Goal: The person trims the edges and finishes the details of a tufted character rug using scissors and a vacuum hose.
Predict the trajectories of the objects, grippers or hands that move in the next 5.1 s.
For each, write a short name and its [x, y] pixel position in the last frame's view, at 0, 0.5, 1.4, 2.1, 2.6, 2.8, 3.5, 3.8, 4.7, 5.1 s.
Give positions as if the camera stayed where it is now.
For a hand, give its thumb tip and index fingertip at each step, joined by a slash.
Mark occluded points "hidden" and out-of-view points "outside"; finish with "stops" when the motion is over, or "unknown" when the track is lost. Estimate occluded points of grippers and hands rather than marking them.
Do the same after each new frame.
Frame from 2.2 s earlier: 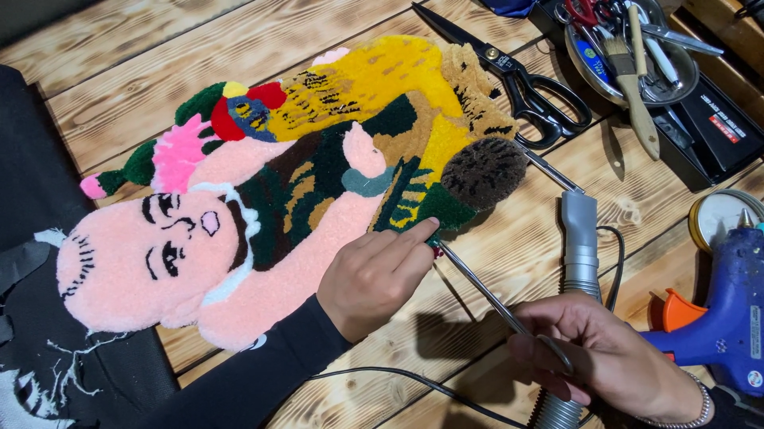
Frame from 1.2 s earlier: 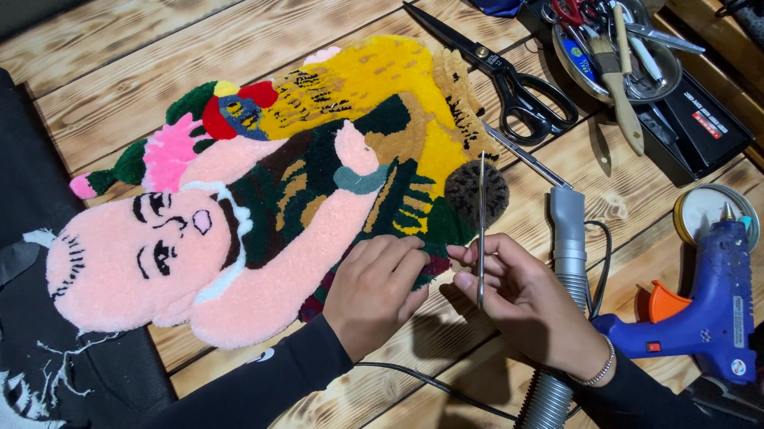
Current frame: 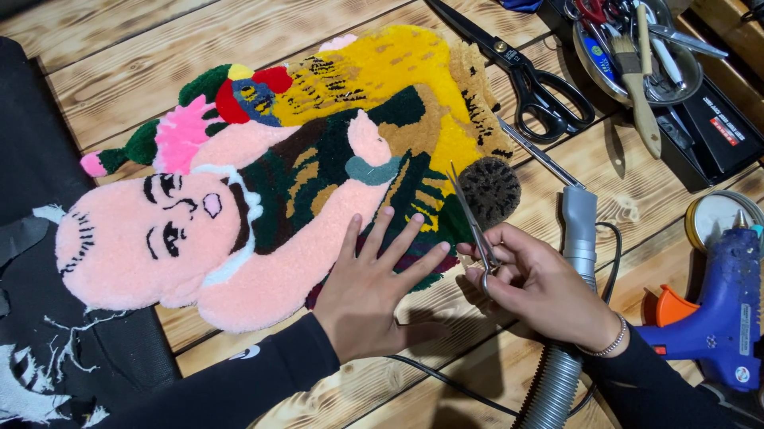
silver trimming scissors: [476, 231] [508, 213] [519, 204] [466, 221] [451, 225] [441, 228] [453, 215] [445, 228] [498, 243] [517, 254]
left hand: [431, 332]/[446, 244] [456, 328]/[448, 240] [470, 346]/[451, 249] [433, 304]/[436, 241] [439, 295]/[421, 231] [434, 286]/[423, 225] [386, 305]/[364, 218] [380, 308]/[360, 225] [406, 252]/[424, 214] [403, 250]/[408, 215]
right hand: [479, 279]/[474, 261] [491, 253]/[496, 244] [498, 244]/[501, 236] [462, 268]/[460, 252] [460, 264]/[472, 250] [455, 256]/[462, 247] [466, 250]/[474, 241] [465, 257]/[471, 248] [514, 287]/[506, 264] [535, 310]/[529, 291]

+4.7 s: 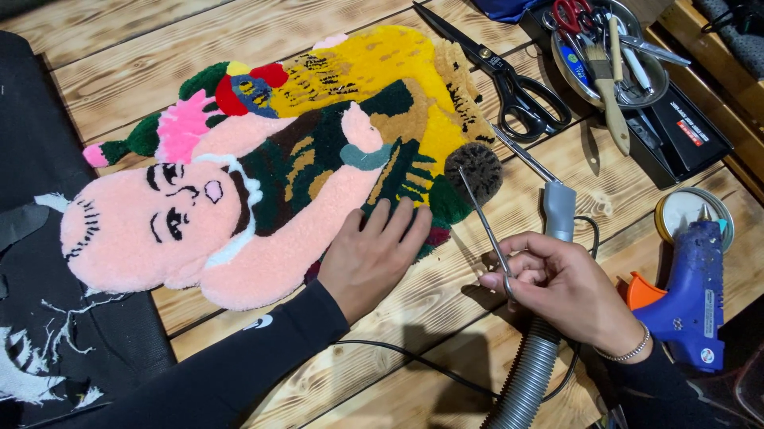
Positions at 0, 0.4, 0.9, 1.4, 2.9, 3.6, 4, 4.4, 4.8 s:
silver trimming scissors: [489, 236] [507, 247] [492, 213] [445, 182] [456, 195] [464, 185] [473, 187] [477, 187] [484, 189]
tufted rug of a child with a rooster: [302, 164] [294, 168] [295, 157] [295, 150] [287, 151] [282, 152] stops
left hand: [401, 244]/[419, 206] [399, 239]/[404, 205] [358, 190]/[359, 164] [354, 171]/[359, 146] [361, 178]/[381, 153] [362, 182]/[382, 156] [364, 182]/[387, 157] [365, 184]/[388, 160] [367, 186]/[390, 162]
right hand: [505, 278]/[496, 257] [524, 300]/[518, 283] [526, 268]/[534, 223] [474, 235]/[499, 196] [488, 239]/[497, 214] [505, 218]/[517, 201] [516, 223]/[525, 202] [525, 224]/[542, 204] [534, 232]/[551, 203]

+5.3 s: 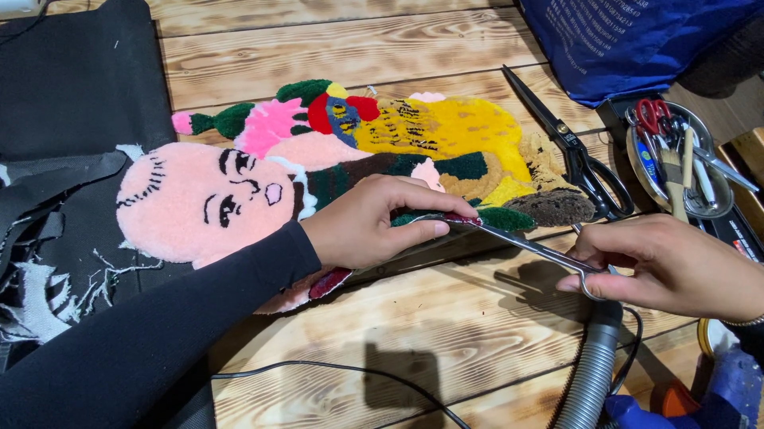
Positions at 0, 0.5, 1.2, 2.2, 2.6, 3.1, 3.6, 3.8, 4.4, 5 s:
silver trimming scissors: [540, 250] [542, 249] [553, 254] [550, 258] [549, 259] [543, 254] [545, 259] [579, 244] [476, 193] [491, 170]
tufted rug of a child with a rooster: [362, 174] [359, 174] [357, 176] [356, 178] [355, 178] [356, 177] [357, 178] [359, 176] [361, 179] [364, 195]
left hand: [443, 235]/[470, 214] [443, 234]/[471, 211] [447, 242]/[477, 225] [445, 246]/[477, 230] [446, 246]/[477, 228] [446, 245]/[478, 228] [447, 247]/[479, 227] [450, 249]/[482, 229] [450, 251]/[473, 233] [454, 292]/[468, 256]
right hand: [584, 291]/[585, 277] [594, 303]/[594, 274] [616, 300]/[614, 283] [606, 307]/[612, 284] [606, 310]/[609, 281] [608, 303]/[604, 286] [599, 312]/[607, 283] [608, 302]/[617, 268] [489, 252]/[494, 229] [489, 227]/[496, 211]

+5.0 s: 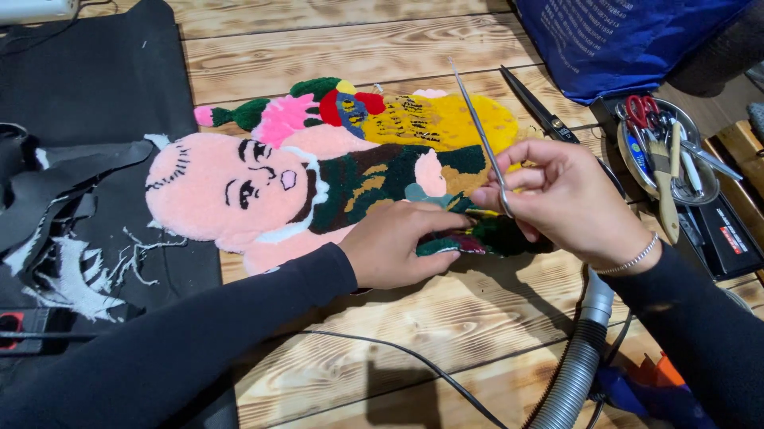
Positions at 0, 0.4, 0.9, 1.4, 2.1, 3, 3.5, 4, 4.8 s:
silver trimming scissors: [487, 149] [99, 182] [82, 156] [542, 157] [534, 196] [512, 210] [501, 245] [532, 284] [525, 348]
left hand: [455, 259]/[467, 228] [453, 327]/[470, 298] [452, 325]/[471, 276] [466, 302]/[456, 229] [462, 305]/[462, 286] [298, 220]/[293, 219] [439, 318]/[443, 293] [473, 302]/[465, 293] [463, 305]/[468, 279]
right hand: [485, 199]/[491, 186] [189, 233]/[193, 210] [152, 213]/[175, 199] [541, 202]/[539, 206] [544, 239]/[544, 247] [527, 262]/[529, 262] [513, 296]/[523, 296] [563, 326]/[553, 307] [531, 376]/[557, 396]

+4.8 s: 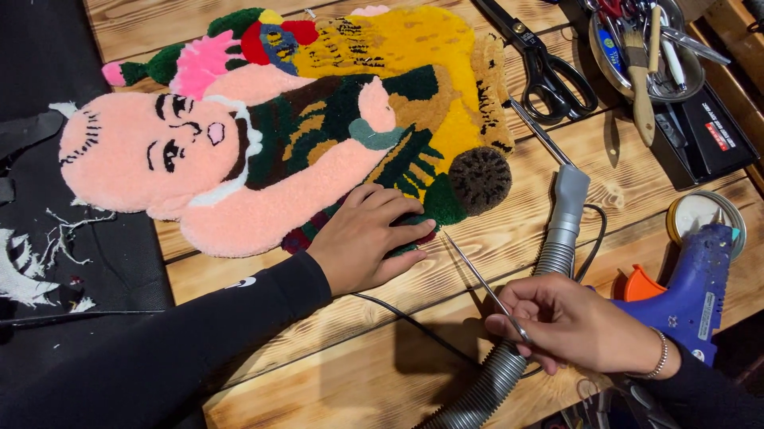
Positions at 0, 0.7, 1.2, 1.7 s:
silver trimming scissors: [489, 293] [499, 251] [508, 232] [527, 247]
tufted rug of a child with a rooster: [310, 130] [310, 130] [325, 136] [325, 121]
left hand: [423, 256]/[429, 228] [385, 243]/[415, 211] [389, 228]/[406, 176] [411, 203]/[409, 180]
right hand: [494, 319]/[521, 337] [501, 294]/[518, 305] [514, 276]/[512, 261] [555, 288]/[543, 280]

